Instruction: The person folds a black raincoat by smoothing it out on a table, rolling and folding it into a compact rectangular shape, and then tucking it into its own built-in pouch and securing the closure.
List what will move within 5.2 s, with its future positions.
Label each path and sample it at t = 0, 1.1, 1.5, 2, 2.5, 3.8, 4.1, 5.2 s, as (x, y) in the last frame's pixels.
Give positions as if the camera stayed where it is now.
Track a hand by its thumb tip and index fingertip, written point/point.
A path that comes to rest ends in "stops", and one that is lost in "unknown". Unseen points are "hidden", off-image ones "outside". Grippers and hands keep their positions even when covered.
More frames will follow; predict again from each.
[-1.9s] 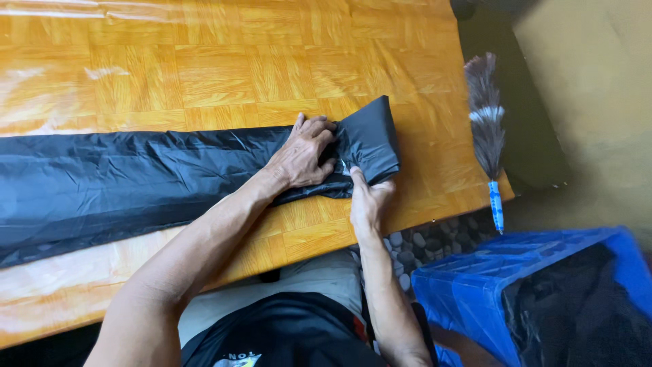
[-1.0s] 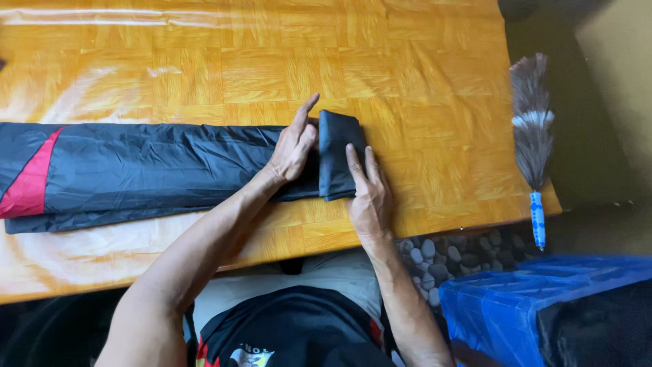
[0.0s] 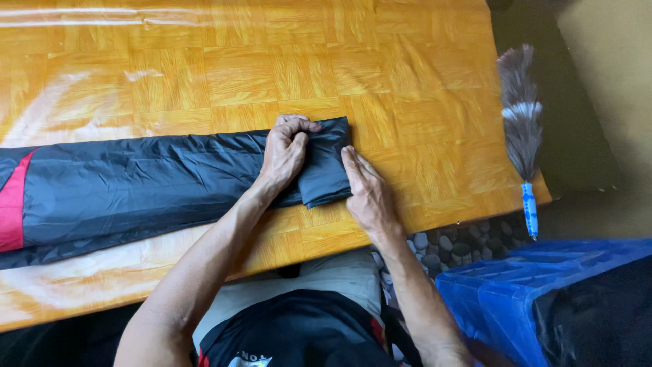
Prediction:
black raincoat with red stripe: (153, 186) (136, 191) (142, 196) (141, 195) (190, 148) (194, 153) (194, 155) (180, 156)
left hand: (300, 137)/(320, 125) (277, 160)/(273, 130) (275, 176)/(284, 126) (285, 175)/(284, 131) (332, 150)/(327, 101) (330, 150)/(332, 127) (332, 150)/(330, 120) (326, 158)/(313, 117)
right hand: (360, 185)/(341, 148) (307, 154)/(320, 122) (301, 156)/(312, 122) (300, 154)/(309, 120) (341, 131)/(351, 100) (332, 130)/(334, 101) (332, 136)/(334, 103) (321, 124)/(321, 102)

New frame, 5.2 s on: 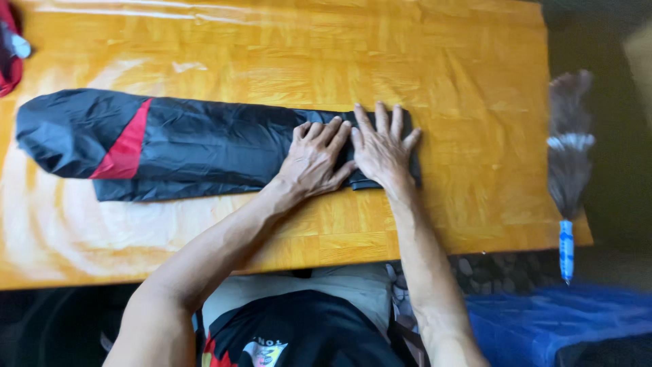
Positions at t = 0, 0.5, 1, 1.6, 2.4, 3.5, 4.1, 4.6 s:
black raincoat with red stripe: (216, 147) (218, 150) (224, 152) (242, 151) (220, 151) (188, 154) (194, 152) (190, 158)
left hand: (356, 167)/(348, 124) (358, 179)/(342, 133) (323, 155)/(299, 121) (280, 165)/(234, 119) (335, 154)/(351, 130) (280, 85)/(294, 72) (296, 101)/(286, 72) (281, 152)/(260, 125)
right hand: (355, 131)/(358, 109) (348, 121)/(355, 100) (344, 123)/(351, 101) (345, 123)/(352, 102) (357, 125)/(388, 78) (321, 183)/(313, 129) (289, 115)/(297, 91) (281, 124)/(287, 101)

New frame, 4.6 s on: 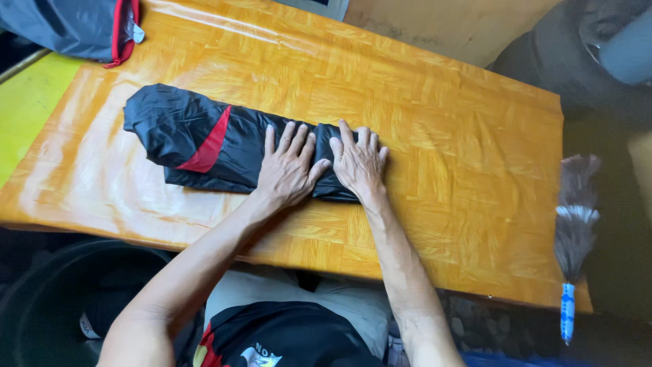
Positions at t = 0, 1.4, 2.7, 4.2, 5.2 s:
black raincoat with red stripe: (250, 151) (335, 160) (334, 155) (363, 167) (369, 172)
left hand: (329, 162)/(314, 137) (347, 176)/(339, 132) (311, 120)/(291, 129) (311, 171)/(329, 136) (372, 156)/(363, 151)
right hand: (333, 140)/(341, 123) (381, 144)/(390, 137) (375, 148)/(381, 135) (375, 149)/(382, 136) (382, 149)/(390, 139)

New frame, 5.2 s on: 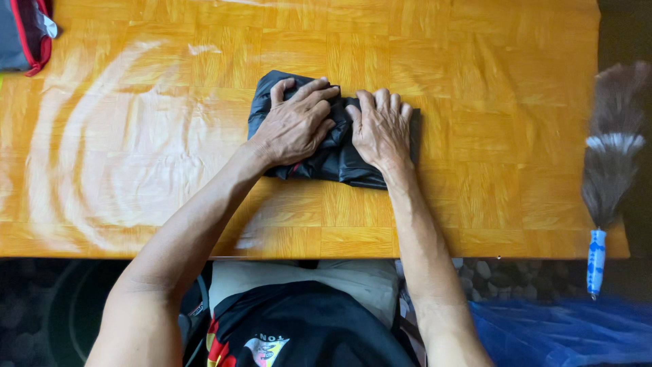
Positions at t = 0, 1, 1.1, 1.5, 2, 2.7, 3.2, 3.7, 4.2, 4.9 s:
black raincoat with red stripe: (336, 141) (337, 138) (336, 137) (336, 138) (337, 136) (392, 139) (395, 140) (390, 144) stops
left hand: (333, 123)/(323, 118) (341, 141)/(349, 105) (341, 143)/(349, 102) (336, 158)/(351, 100) (351, 154)/(351, 106) (404, 155)/(407, 94) (398, 177)/(405, 88) (384, 150)/(394, 98) (378, 151)/(398, 77) (349, 90)/(351, 83)
right hand: (349, 109)/(359, 95) (362, 97)/(364, 89) (360, 100)/(361, 91) (353, 107)/(357, 95) (355, 112)/(384, 96) (406, 112)/(432, 97) (397, 115)/(434, 96) (400, 115)/(432, 96) (385, 124)/(418, 97) (385, 124)/(415, 98)

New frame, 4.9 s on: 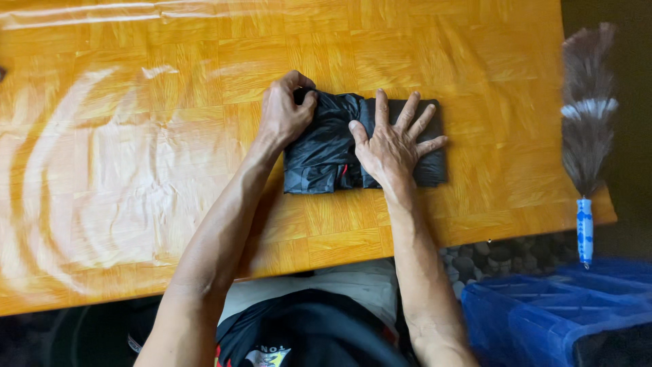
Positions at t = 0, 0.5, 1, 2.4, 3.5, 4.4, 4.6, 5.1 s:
black raincoat with red stripe: (362, 143) (365, 143) (366, 146) (370, 142) (329, 146) (323, 144) (324, 145) (316, 148)
left hand: (315, 94)/(316, 86) (321, 103)/(330, 105) (358, 152)/(373, 111) (355, 157)/(370, 128) (346, 167)/(342, 124) (324, 168)/(311, 101) (315, 157)/(279, 106) (292, 175)/(290, 138)
right hand: (356, 124)/(383, 93) (354, 123)/(381, 95) (373, 116)/(388, 87) (414, 119)/(455, 91) (333, 95)/(329, 79) (317, 108)/(311, 89) (312, 111)/(307, 90) (305, 116)/(308, 93)

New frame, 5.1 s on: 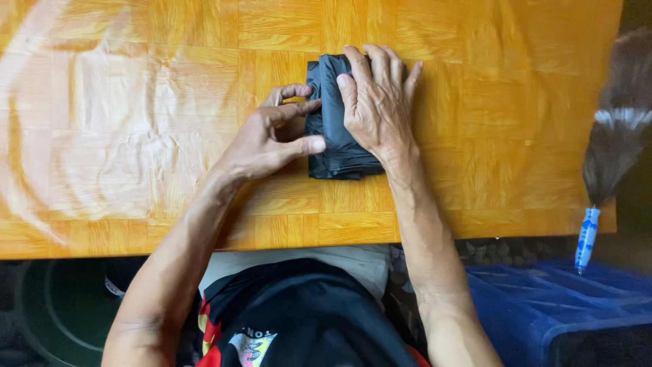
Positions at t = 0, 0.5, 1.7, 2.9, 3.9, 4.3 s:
black raincoat with red stripe: (348, 118) (353, 117) (386, 103) (411, 109) (401, 64) (450, 68)
left hand: (322, 147)/(319, 102) (340, 122)/(318, 104) (390, 65)/(370, 78) (395, 95)/(382, 70) (354, 41)/(340, 4) (398, 51)/(390, 30)
right hand: (342, 78)/(347, 51) (347, 75)/(382, 30) (411, 42)/(427, 57) (399, 36)/(408, 49) (459, 96)/(490, 86) (430, 135)/(445, 131)

